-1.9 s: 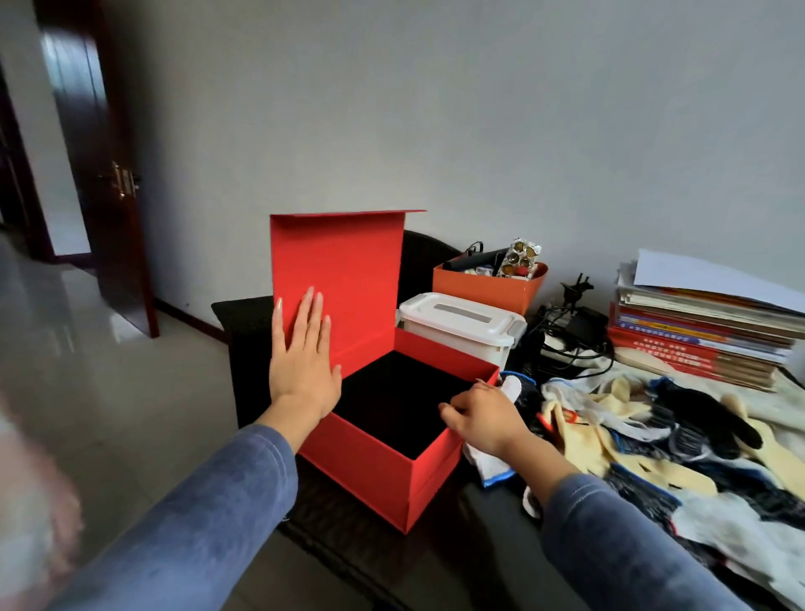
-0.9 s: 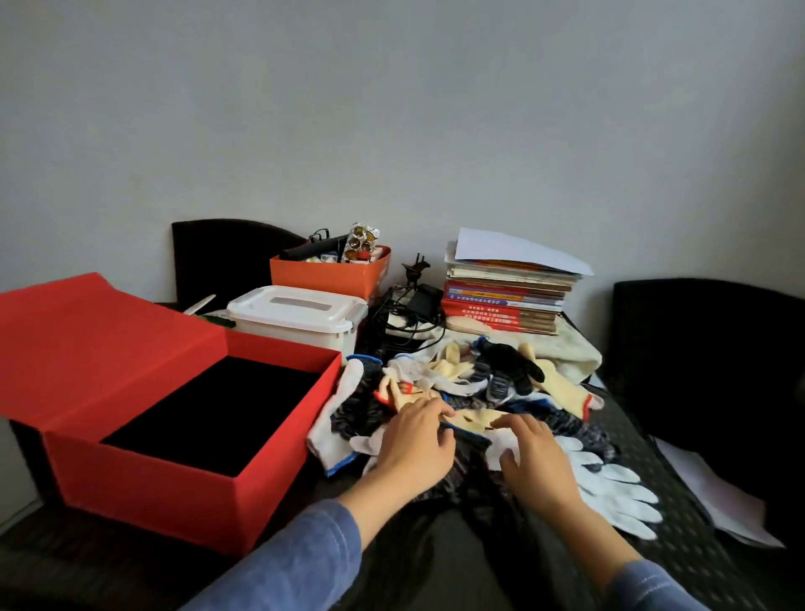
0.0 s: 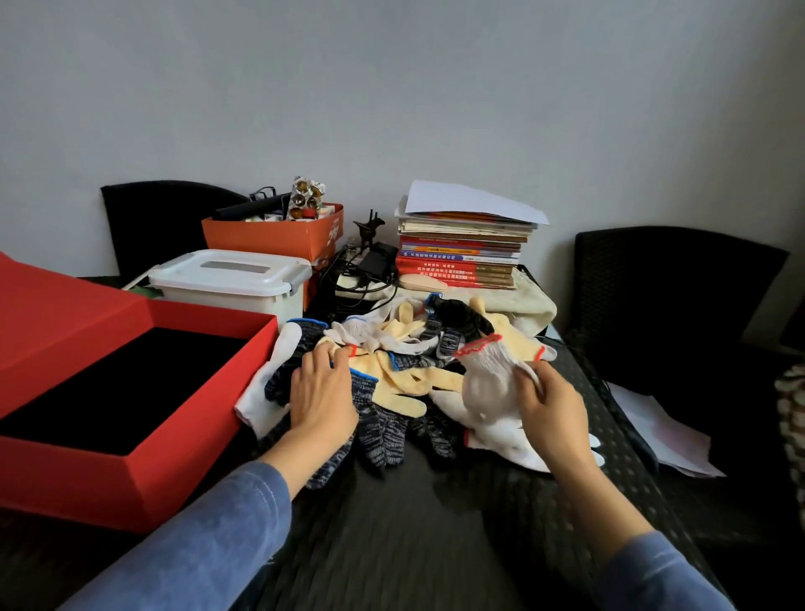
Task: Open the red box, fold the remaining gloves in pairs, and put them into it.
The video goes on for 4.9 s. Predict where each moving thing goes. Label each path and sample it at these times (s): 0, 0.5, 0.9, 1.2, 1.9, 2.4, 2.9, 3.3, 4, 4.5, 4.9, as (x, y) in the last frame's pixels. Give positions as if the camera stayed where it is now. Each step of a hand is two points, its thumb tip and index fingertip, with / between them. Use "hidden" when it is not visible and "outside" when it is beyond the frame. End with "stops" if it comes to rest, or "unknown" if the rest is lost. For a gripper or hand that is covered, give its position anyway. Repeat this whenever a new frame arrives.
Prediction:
white glove with red cuff: (493, 384) (484, 540) (470, 533) (470, 549) (470, 549) (470, 549) (470, 549) (465, 572) (471, 561) (447, 527) (455, 513)
white glove with red cuff: (463, 406) (463, 406) (469, 406) (477, 396) (461, 430) (470, 460) (468, 518) (459, 535) (477, 519) (450, 510) (459, 500)
dark speckled glove with blue cuff: (337, 416) (318, 423) stops
left hand: (356, 387)/(357, 344) (447, 489)/(416, 489) (440, 478)/(387, 491) (433, 431)/(430, 379) (413, 395)/(433, 394) (434, 433)/(429, 430) (428, 502)/(419, 466) (446, 511)/(434, 501) (433, 544)/(435, 540) (427, 584)/(440, 534) (412, 564)/(443, 520)
right hand: (516, 371)/(511, 389) (468, 468)/(476, 469) (471, 425)/(477, 406) (498, 378)/(491, 392) (478, 434)/(468, 426) (498, 429)/(501, 468) (501, 489)/(516, 500) (455, 494)/(454, 502) outside/(449, 568) (474, 510)/(463, 479) (459, 524)/(457, 524)

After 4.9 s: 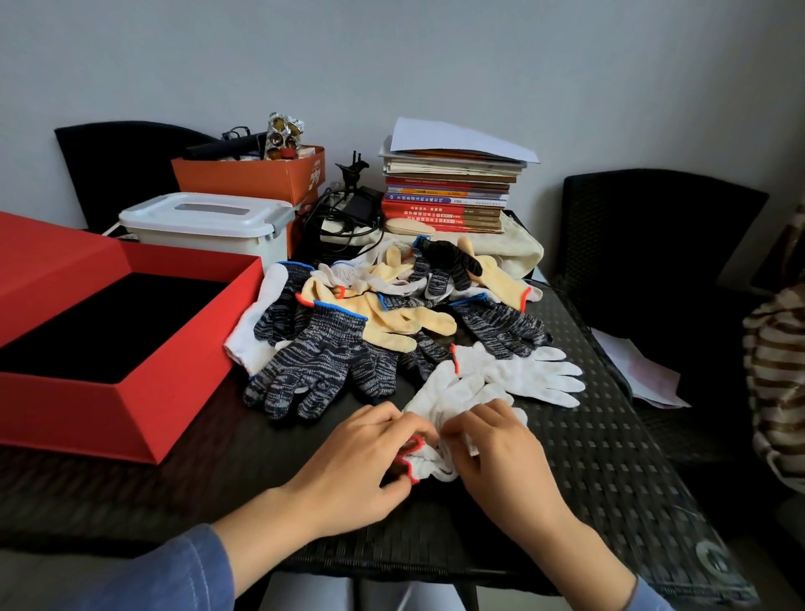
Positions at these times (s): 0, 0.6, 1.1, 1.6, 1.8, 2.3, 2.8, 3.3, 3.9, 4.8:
white glove with red cuff: (447, 428) (444, 431) (423, 423) (220, 285) (113, 240) (47, 352) (58, 357) (70, 362) stops
white glove with red cuff: (450, 416) (445, 423) (424, 420) (227, 281) (120, 235) (49, 348) (59, 352) (69, 356) stops
dark speckled glove with blue cuff: (312, 359) (312, 359) (312, 359) (312, 359) (312, 359) (312, 359) (312, 359) (312, 359) (362, 413) (413, 466)
left hand: (407, 475)/(435, 436) (432, 426)/(448, 367) (402, 415)/(409, 407) (127, 255)/(160, 270) outside outside (19, 269)/(68, 273) (295, 339)/(284, 328) (365, 373)/(380, 353) (434, 459)/(436, 397)
right hand: (450, 441)/(448, 441) (459, 427)/(474, 396) (423, 457)/(423, 422) (256, 251)/(256, 243) (142, 205)/(148, 203) (40, 348)/(59, 347) (153, 264)/(123, 246) (369, 366)/(353, 352) (395, 353)/(394, 326) (427, 377)/(435, 350)

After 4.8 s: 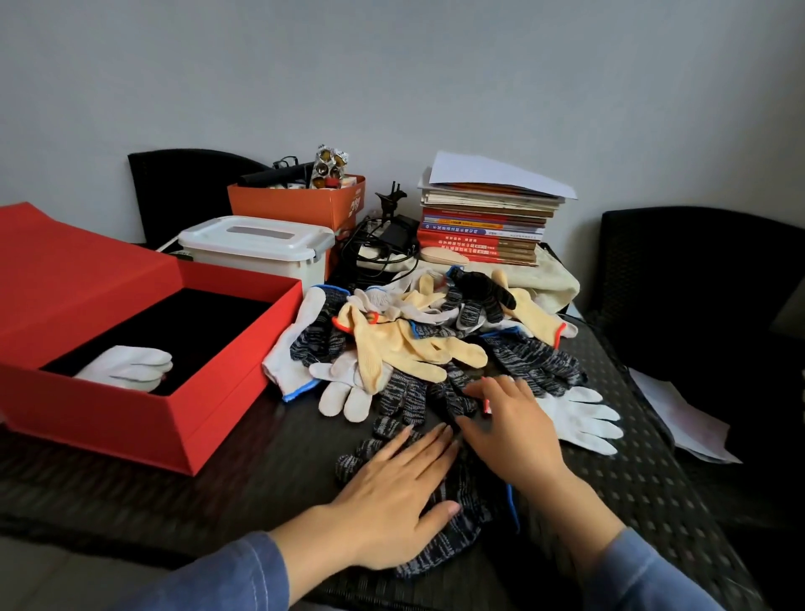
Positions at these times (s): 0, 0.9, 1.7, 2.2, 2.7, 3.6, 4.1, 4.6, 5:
dark speckled glove with blue cuff: (440, 504) (422, 503) (422, 503) (422, 503) (422, 503) (444, 523) (443, 498) (460, 484) (443, 479)
dark speckled glove with blue cuff: (428, 397) (421, 351) (398, 376) (419, 379) (414, 464) (443, 486) (435, 465) (458, 465) (437, 455)
left hand: (461, 497)/(465, 432) (386, 358)/(404, 359) (399, 375)/(388, 340) (382, 357)/(386, 367) (400, 424)/(397, 411) (445, 490)/(459, 443) (416, 543)/(432, 529) (447, 472)/(452, 433) (442, 532)/(445, 494)
right hand: (457, 410)/(466, 383) (448, 323)/(438, 331) (441, 448)/(411, 368) (462, 324)/(449, 346) (476, 454)/(488, 435) (483, 464)/(480, 439) (460, 502)/(467, 499) (469, 530)/(474, 507) (457, 523)/(474, 505)

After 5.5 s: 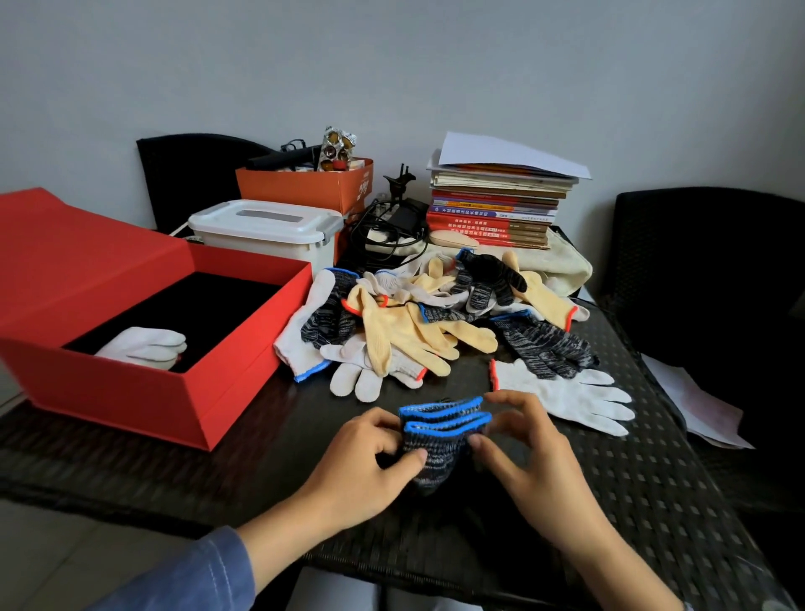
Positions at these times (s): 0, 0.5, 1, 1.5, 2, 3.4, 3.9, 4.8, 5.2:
dark speckled glove with blue cuff: (438, 447) (418, 441) (362, 377) (193, 313) (198, 359) (203, 347) stops
dark speckled glove with blue cuff: (440, 435) (419, 432) (372, 373) (203, 309) (202, 356) (206, 343) stops
yellow glove with red cuff: (394, 331) (394, 331) (394, 331) (394, 331) (394, 331) (421, 309) (433, 438) (468, 433) (468, 433)
yellow glove with red cuff: (545, 300) (545, 300) (545, 300) (545, 300) (545, 300) (545, 300) (545, 300) (533, 283) (530, 273)
left hand: (425, 450)/(403, 480) (421, 480)/(422, 430) (350, 370)/(347, 354) (176, 316)/(168, 324) (161, 331)/(160, 349) (408, 272)/(415, 272) (418, 392)/(397, 396) (436, 392)/(426, 392) (433, 376)/(424, 379)
right hand: (464, 439)/(483, 400) (451, 416)/(439, 392) (382, 374)/(383, 339) (207, 284)/(211, 269) (199, 343)/(203, 333) (443, 391)/(477, 327) (467, 393)/(481, 427) (525, 292)/(525, 290) (549, 234)/(543, 245)

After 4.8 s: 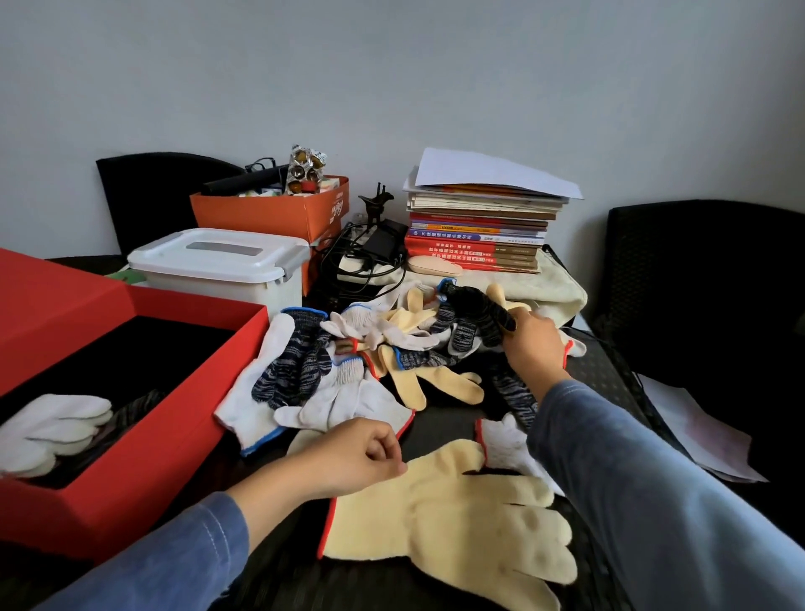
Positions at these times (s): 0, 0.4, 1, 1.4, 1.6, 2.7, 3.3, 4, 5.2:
yellow glove with red cuff: (453, 519) (453, 519) (453, 519) (453, 519) (453, 519) (431, 536) (426, 556) (424, 552) (391, 590)
yellow glove with red cuff: (522, 317) (518, 312) (447, 358) (474, 406) (509, 414) (441, 502) (433, 537) (429, 531) (396, 565)
left hand: (410, 464)/(397, 466) (406, 445)/(395, 449) (398, 362)/(416, 333) (450, 376)/(481, 365) (456, 361)/(465, 363) (432, 494)/(448, 448) (404, 492)/(402, 461) (364, 519)/(333, 521) (343, 546)/(369, 502)
right hand: (514, 329)/(514, 325) (537, 270)/(532, 280) (469, 352)/(440, 352) (503, 397)/(496, 372) (514, 412)/(491, 421) (426, 572)/(444, 523) (453, 465)/(445, 461) (416, 468)/(407, 439) (417, 571)/(409, 561)

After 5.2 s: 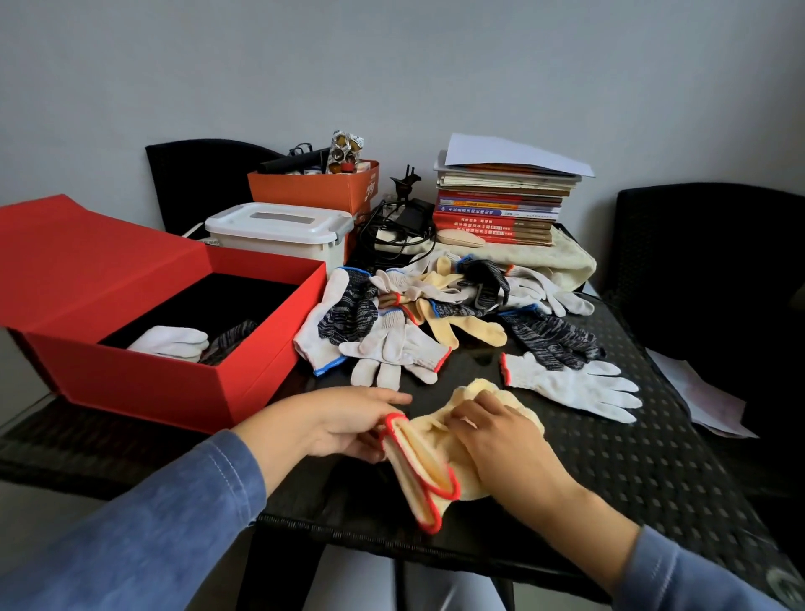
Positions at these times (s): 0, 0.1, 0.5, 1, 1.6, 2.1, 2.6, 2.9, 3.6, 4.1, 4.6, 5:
yellow glove with red cuff: (440, 466) (452, 465) (475, 464) (449, 465) (459, 428) (457, 419) (456, 423) (454, 424) (263, 281) (215, 296) (219, 311) (216, 311)
yellow glove with red cuff: (447, 443) (461, 439) (487, 446) (454, 451) (460, 417) (457, 412) (455, 417) (454, 417) (267, 274) (216, 289) (218, 305) (218, 306)
left hand: (408, 424)/(423, 402) (431, 418)/(441, 414) (414, 444)/(452, 427) (415, 456)/(446, 458) (464, 416)/(425, 393) (448, 388)/(448, 371) (459, 398)/(442, 362) (439, 463)/(445, 421) (239, 285)/(234, 283) (200, 289)/(182, 287) (193, 306)/(216, 296) (214, 278)/(234, 278)
right hand: (464, 443)/(454, 445) (460, 453)/(447, 446) (462, 460)/(446, 436) (478, 426)/(437, 417) (495, 421)/(478, 383) (474, 435)/(473, 416) (468, 403)/(473, 377) (467, 403)/(462, 375) (267, 259)/(283, 232) (226, 274)/(230, 265) (253, 280)/(240, 277) (303, 245)/(284, 240)

